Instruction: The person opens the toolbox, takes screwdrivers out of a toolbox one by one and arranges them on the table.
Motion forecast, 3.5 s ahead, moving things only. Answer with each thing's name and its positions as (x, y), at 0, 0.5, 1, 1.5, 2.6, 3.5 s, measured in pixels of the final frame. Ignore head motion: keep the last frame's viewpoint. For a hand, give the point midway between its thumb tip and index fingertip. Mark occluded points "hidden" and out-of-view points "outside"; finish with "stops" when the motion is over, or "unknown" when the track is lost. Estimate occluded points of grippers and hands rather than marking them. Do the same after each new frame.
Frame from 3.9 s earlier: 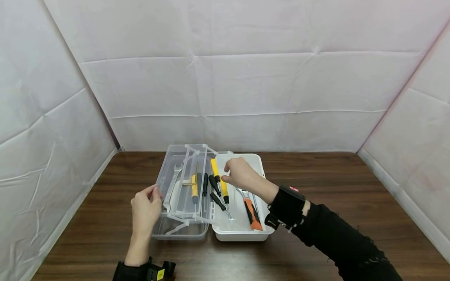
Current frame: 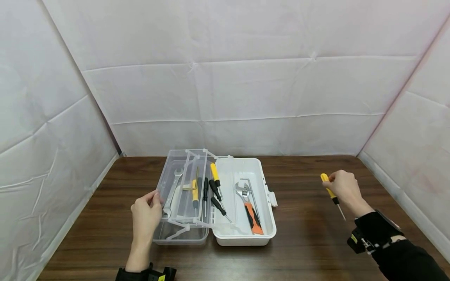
yellow-handled screwdriver: (332, 194) (350, 207) (353, 210) stops
right hand: (324, 182) (343, 194) (346, 197) (345, 199) (277, 169) (225, 167)

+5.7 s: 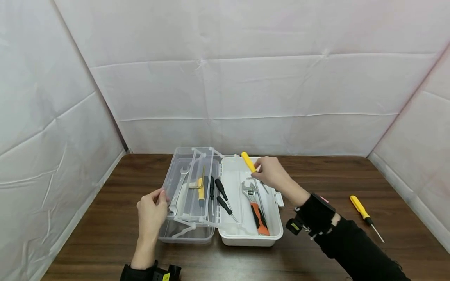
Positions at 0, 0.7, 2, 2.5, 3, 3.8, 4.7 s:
yellow-handled screwdriver: hidden (300, 191) (351, 213) stops

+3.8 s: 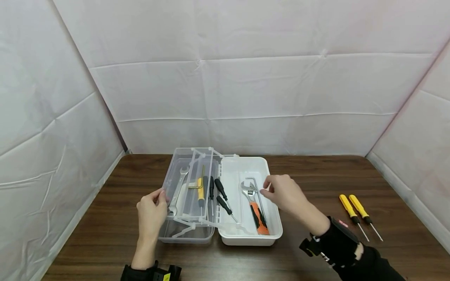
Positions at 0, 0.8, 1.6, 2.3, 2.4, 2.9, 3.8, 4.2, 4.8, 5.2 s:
small black screwdriver: (228, 210) (227, 208) (227, 208) (249, 198) (258, 196) (310, 209) (342, 217) stops
right hand: (263, 189) (225, 204) (228, 206) (247, 194) (256, 193) (307, 203) (338, 211) (340, 209) (324, 204) (288, 188)

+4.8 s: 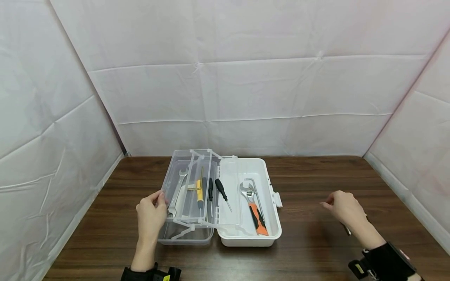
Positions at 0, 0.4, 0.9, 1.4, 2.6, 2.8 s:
right hand: (323, 204) (287, 189) (245, 182) (223, 186) (225, 188) (225, 184)

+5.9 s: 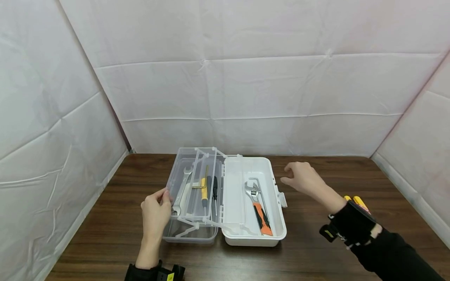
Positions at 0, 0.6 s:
right hand: (284, 174) (236, 172)

